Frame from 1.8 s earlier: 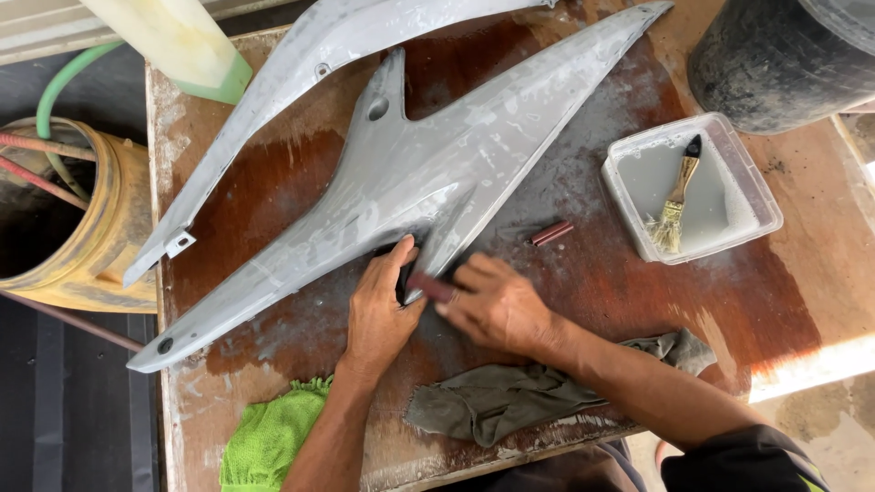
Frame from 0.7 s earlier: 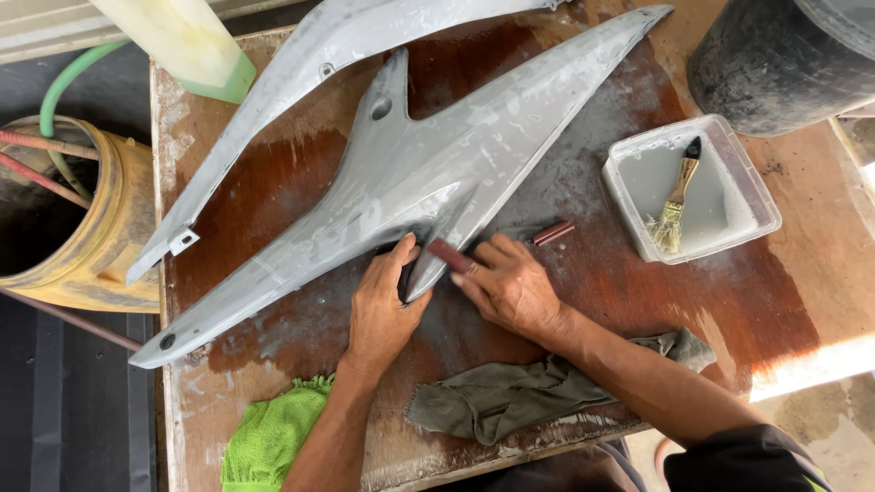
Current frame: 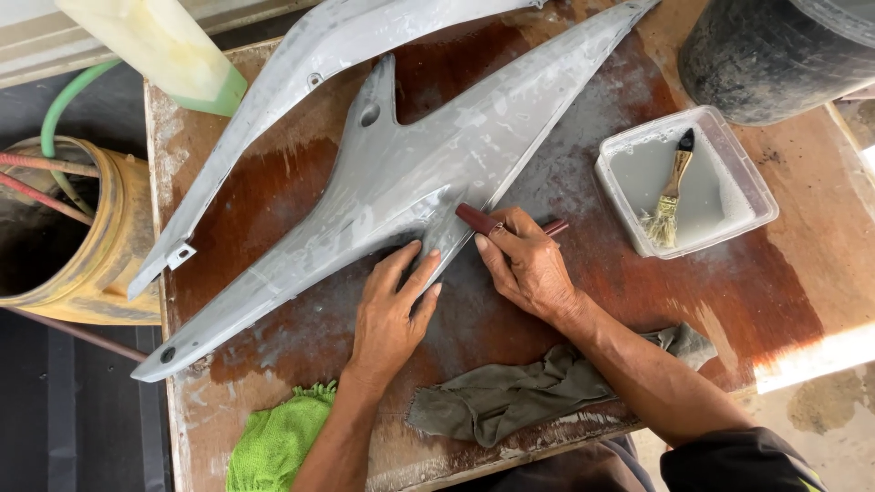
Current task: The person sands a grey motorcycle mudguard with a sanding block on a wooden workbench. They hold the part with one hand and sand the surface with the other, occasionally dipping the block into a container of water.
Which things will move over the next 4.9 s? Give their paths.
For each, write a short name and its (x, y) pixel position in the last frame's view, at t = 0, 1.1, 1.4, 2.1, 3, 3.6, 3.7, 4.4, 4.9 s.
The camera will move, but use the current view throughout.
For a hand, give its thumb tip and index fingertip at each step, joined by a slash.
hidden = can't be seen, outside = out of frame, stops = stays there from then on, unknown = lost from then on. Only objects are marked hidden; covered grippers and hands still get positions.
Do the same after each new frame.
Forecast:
grey multi-pointed motorcycle mudguard: (396, 179) (398, 176) (399, 175) (399, 175) (400, 178) (394, 171) (392, 172) (375, 191) (380, 195)
maroon sanding block: (480, 220) (459, 261) (467, 247) (447, 283) (475, 235) (478, 218) (471, 229) (459, 223) (445, 256)
left hand: (436, 285)/(439, 253) (432, 283)/(417, 250) (433, 283)/(418, 250) (433, 286)/(420, 249) (435, 285)/(419, 248) (436, 281)/(418, 247) (437, 280)/(417, 246) (439, 286)/(409, 245) (442, 285)/(402, 240)
right hand: (480, 239)/(489, 252) (455, 272)/(470, 274) (462, 266)/(479, 272) (449, 291)/(466, 296) (470, 247)/(490, 256) (472, 237)/(490, 246) (469, 244)/(487, 251) (462, 239)/(487, 247) (447, 265)/(474, 277)

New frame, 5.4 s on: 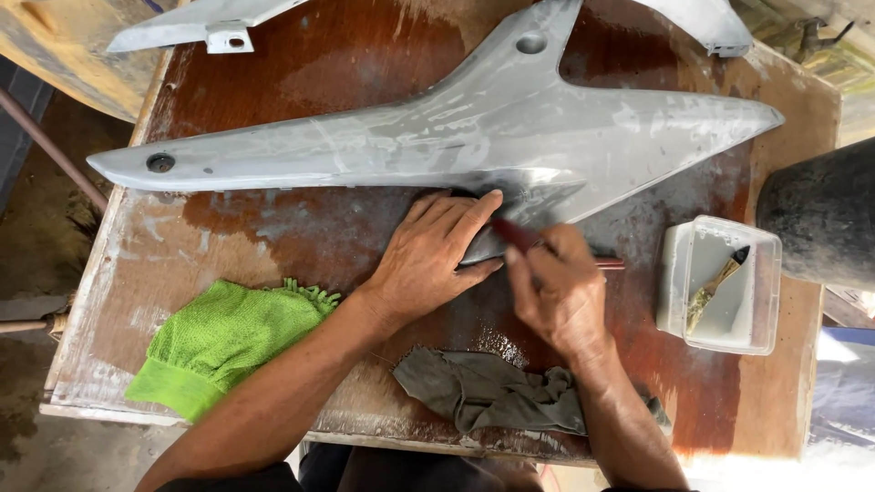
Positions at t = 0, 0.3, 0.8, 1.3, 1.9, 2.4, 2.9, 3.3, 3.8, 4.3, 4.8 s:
maroon sanding block: (515, 235) (500, 247) (497, 251) (509, 234) (491, 261) (501, 241) (528, 218) (528, 219) (553, 205) (554, 205) (541, 215)
right hand: (513, 246)/(525, 265) (499, 256)/(507, 276) (498, 260)/(504, 269) (509, 247)/(513, 259) (489, 267)/(493, 276) (504, 251)/(509, 263) (524, 231)/(538, 251) (527, 232)/(538, 251) (544, 221)/(550, 240) (544, 223)/(555, 248) (533, 230)/(543, 254)

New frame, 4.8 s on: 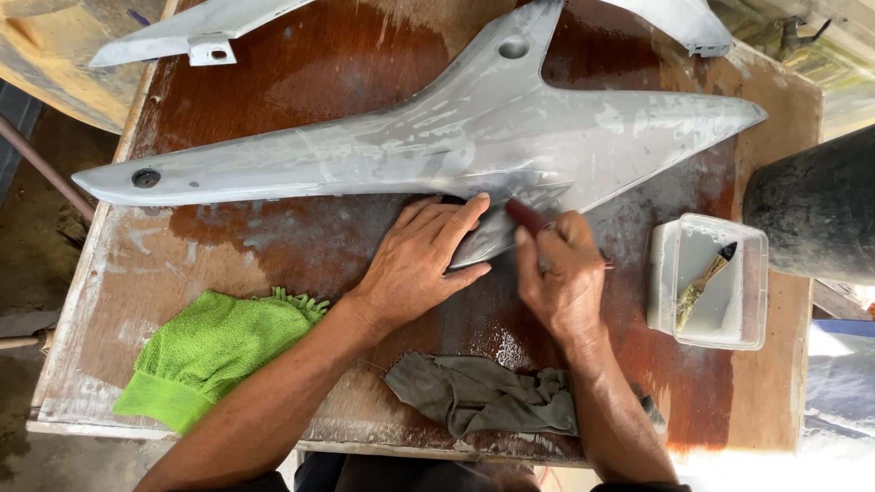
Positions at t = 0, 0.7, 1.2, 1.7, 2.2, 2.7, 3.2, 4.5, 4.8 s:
grey multi-pointed motorcycle mudguard: (488, 138) (487, 140) (483, 140) (474, 141) (461, 123) (470, 117) (452, 107) (440, 110) (440, 110)
maroon sanding block: (528, 217) (533, 214) (544, 206) (552, 210) (565, 211) (585, 212) (585, 215) hidden hidden
left hand: (480, 263)/(484, 193) (480, 265)/(485, 196) (479, 266)/(484, 197) (484, 270)/(489, 237) (503, 261)/(525, 217) (496, 263)/(518, 228) (511, 246)/(533, 203) (657, 274)/(685, 241) (645, 260)/(661, 224)
right hand: (520, 232)/(532, 256) (527, 229)/(539, 252) (535, 222)/(547, 249) (545, 223)/(551, 242) (556, 225)/(561, 234) (576, 223)/(577, 229) (577, 228)/(576, 238) (668, 240)/(678, 228) (643, 254)/(644, 241)

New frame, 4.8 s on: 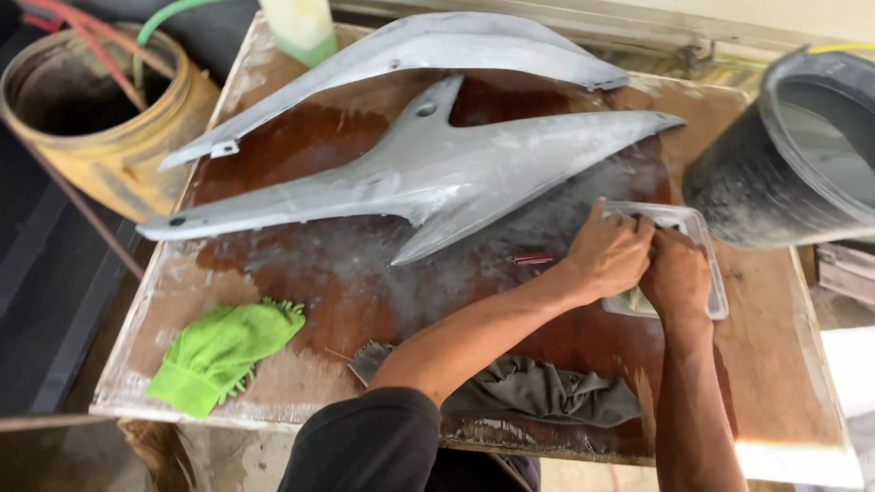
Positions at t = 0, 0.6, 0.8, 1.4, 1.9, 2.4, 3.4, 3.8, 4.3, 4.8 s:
grey multi-pointed motorcycle mudguard: (424, 167) (424, 167) (424, 167) (433, 167) (424, 173) (439, 195) (444, 204) (442, 206) (441, 210) (429, 210)
maroon sanding block: hidden hidden hidden (527, 192) (418, 224) (439, 206) (438, 176) (449, 171) (471, 162) (488, 154)
left hand: (638, 257)/(643, 223) (639, 270)/(630, 255) (638, 267)/(629, 256) (449, 179)/(445, 151) (402, 187)/(373, 149) (398, 219)/(385, 173) (406, 246)/(388, 170) (406, 248)/(388, 170) (402, 254)/(391, 175) (418, 243)/(404, 167)
right hand: (647, 258)/(648, 247) (640, 269)/(639, 254) (640, 268)/(645, 259) (520, 205)/(518, 209) (409, 234)/(422, 240) (431, 213)/(436, 222) (424, 195)/(431, 196) (435, 185)/(447, 198) (459, 178)/(469, 192) (470, 172)/(478, 187)

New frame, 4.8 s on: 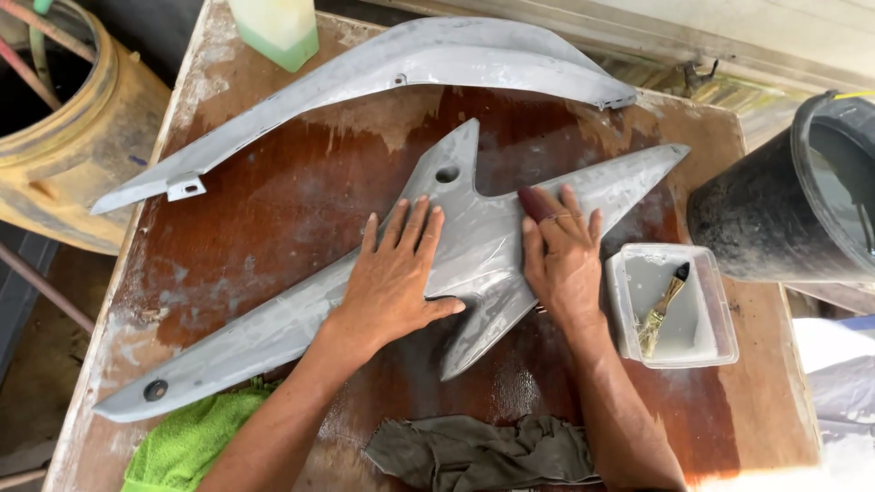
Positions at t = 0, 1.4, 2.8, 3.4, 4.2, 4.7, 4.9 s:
grey multi-pointed motorcycle mudguard: (444, 250) (431, 254) (421, 251) stops
maroon sanding block: (536, 206) (493, 231) (562, 214) (557, 223) (550, 231) (547, 229) (530, 230)
right hand: (516, 228)/(521, 241) (494, 248)/(489, 243) (546, 226)/(541, 240) (545, 237)/(541, 244) (545, 239)/(540, 246) (536, 239)/(532, 245) (528, 239)/(524, 246)

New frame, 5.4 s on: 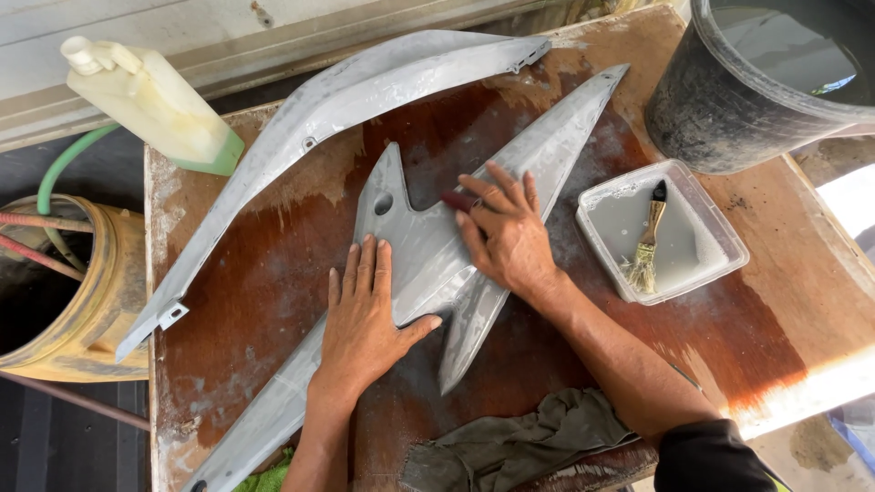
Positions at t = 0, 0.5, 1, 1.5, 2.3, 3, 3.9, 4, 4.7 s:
grey multi-pointed motorcycle mudguard: (407, 269) (407, 269) (407, 272) (407, 271) (375, 291) (374, 300) stops
maroon sanding block: (462, 204) (488, 180) (487, 185) (478, 204) (472, 216) (472, 218) (485, 202) (465, 220) (460, 211)
left hand: (438, 319)/(382, 247) (437, 321)/(382, 248) (436, 322)/(381, 248) (436, 321)/(381, 249) (398, 348)/(350, 267) (440, 297)/(412, 242) (441, 297)/(404, 242) stops
right hand: (457, 220)/(466, 228) (481, 198)/(490, 212) (478, 201)/(485, 211) (475, 220)/(482, 232) (473, 236)/(471, 220) (467, 233)/(474, 241) (477, 219)/(482, 223) (458, 237)/(462, 240) (454, 227)/(463, 238)

